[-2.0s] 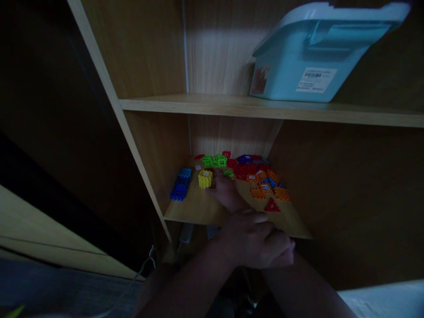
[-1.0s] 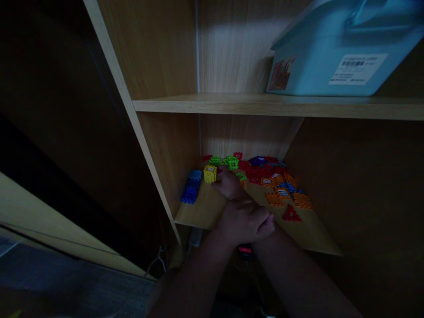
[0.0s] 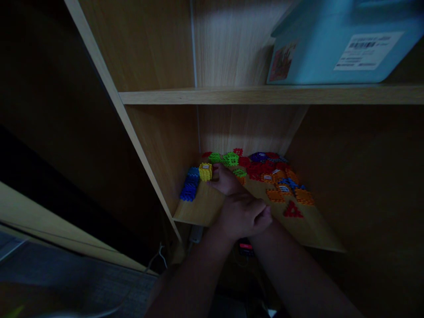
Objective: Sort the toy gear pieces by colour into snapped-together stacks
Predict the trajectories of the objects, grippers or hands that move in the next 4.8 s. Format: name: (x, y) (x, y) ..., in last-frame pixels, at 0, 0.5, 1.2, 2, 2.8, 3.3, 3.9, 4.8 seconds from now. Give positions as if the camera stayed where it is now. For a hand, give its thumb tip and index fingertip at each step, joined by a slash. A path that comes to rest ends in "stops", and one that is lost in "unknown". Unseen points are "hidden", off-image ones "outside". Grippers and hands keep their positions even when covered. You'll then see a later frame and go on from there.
left hand: (267, 210)/(259, 215) (269, 210)/(261, 215) (269, 209)/(261, 215) (253, 199)/(247, 207) stops
right hand: (209, 183)/(211, 168) (210, 182)/(212, 168) (210, 179)/(212, 166) (218, 167)/(215, 163) (223, 169)/(214, 163) (218, 165)/(213, 165) (211, 161)/(206, 156) (252, 176)/(244, 170)

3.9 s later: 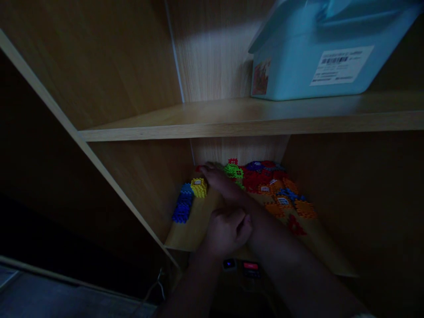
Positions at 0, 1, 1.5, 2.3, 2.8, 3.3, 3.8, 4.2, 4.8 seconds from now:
plain orange gear square: (238, 197) (238, 197) (238, 197) (242, 207) (245, 212) (245, 213) (241, 213) (245, 217) (244, 218)
plain orange gear square: (275, 210) (275, 210) (275, 210) (255, 211) (256, 216) (258, 218) (263, 216) (245, 213) (243, 214)
left hand: (247, 217)/(242, 228) (247, 217)/(243, 225) (234, 208)/(233, 206) (241, 212)/(238, 210) (246, 216)/(247, 210) (243, 216)/(246, 215) (238, 218)/(239, 208) (237, 226)/(236, 208) (236, 223)/(238, 211)
right hand: (206, 175)/(201, 170) (248, 190)/(239, 184) (289, 220)/(287, 220) (259, 219)/(257, 218) (257, 219)/(261, 225) (265, 226)/(263, 225) (275, 226)/(270, 220) (255, 223)/(253, 214) (252, 223)/(249, 212)

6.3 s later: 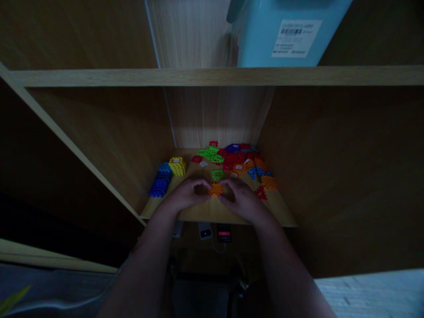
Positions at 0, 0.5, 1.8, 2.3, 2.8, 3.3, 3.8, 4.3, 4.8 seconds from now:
orange gear square with white sticker: hidden hidden (230, 179) (216, 185) (215, 188) stops
left hand: (211, 197)/(212, 190) (216, 199)/(216, 185) (214, 197)/(215, 184) stops
right hand: (221, 197)/(219, 186) (226, 184)/(226, 182) (232, 184)/(235, 180) (223, 192)/(226, 183) (222, 193)/(223, 184) (222, 193)/(222, 184) (222, 194)/(220, 184) (254, 177)/(256, 173) (266, 184)/(260, 181)

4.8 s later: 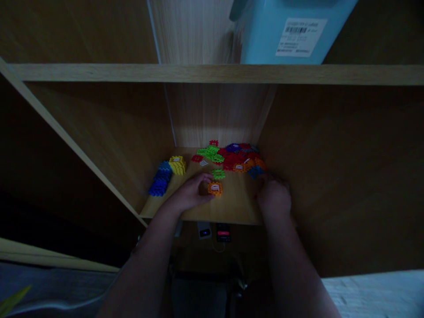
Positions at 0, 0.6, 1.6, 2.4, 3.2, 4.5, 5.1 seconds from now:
plain orange gear square: hidden (235, 186) (217, 185) stops
red gear triangle: (263, 193) (263, 193) (263, 193) (263, 193) hidden (236, 184) (237, 184)
right hand: (266, 184)/(260, 182) (234, 187)/(229, 187) (223, 191)/(225, 181) (221, 193)/(221, 181) (260, 184)/(258, 175) (246, 181)/(245, 182) (252, 190)/(250, 193)

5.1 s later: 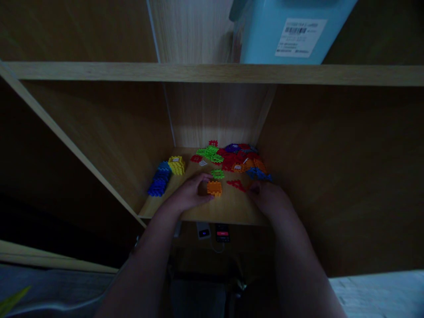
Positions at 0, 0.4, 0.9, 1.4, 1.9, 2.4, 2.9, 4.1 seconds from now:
orange gear square with window sticker: hidden (256, 188) (224, 182) (215, 186) stops
orange gear square with white sticker: (238, 167) (238, 167) (238, 167) (238, 167) (238, 167) (238, 167) (238, 167) (224, 168)
left hand: (214, 197)/(214, 180) (214, 197)/(214, 180) (215, 197)/(214, 179) (215, 196)/(214, 177) (215, 196)/(214, 177) (214, 196)/(213, 177) (214, 197)/(214, 178) (210, 181)/(207, 167)
right hand: (251, 191)/(250, 193) (255, 190)/(257, 189) (230, 189)/(234, 177) (222, 192)/(224, 180) (221, 193)/(221, 180) (230, 184)/(227, 181) (242, 182)/(243, 183) (230, 178)/(226, 177)

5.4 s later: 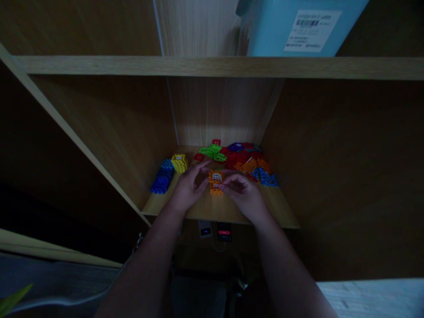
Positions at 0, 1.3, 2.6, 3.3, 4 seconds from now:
left hand: (207, 178)/(211, 164) (217, 195)/(216, 174) stops
right hand: (220, 186)/(225, 186) (220, 191)/(226, 191) (221, 191)/(226, 191) (235, 182)/(240, 174) (236, 181)/(241, 174)

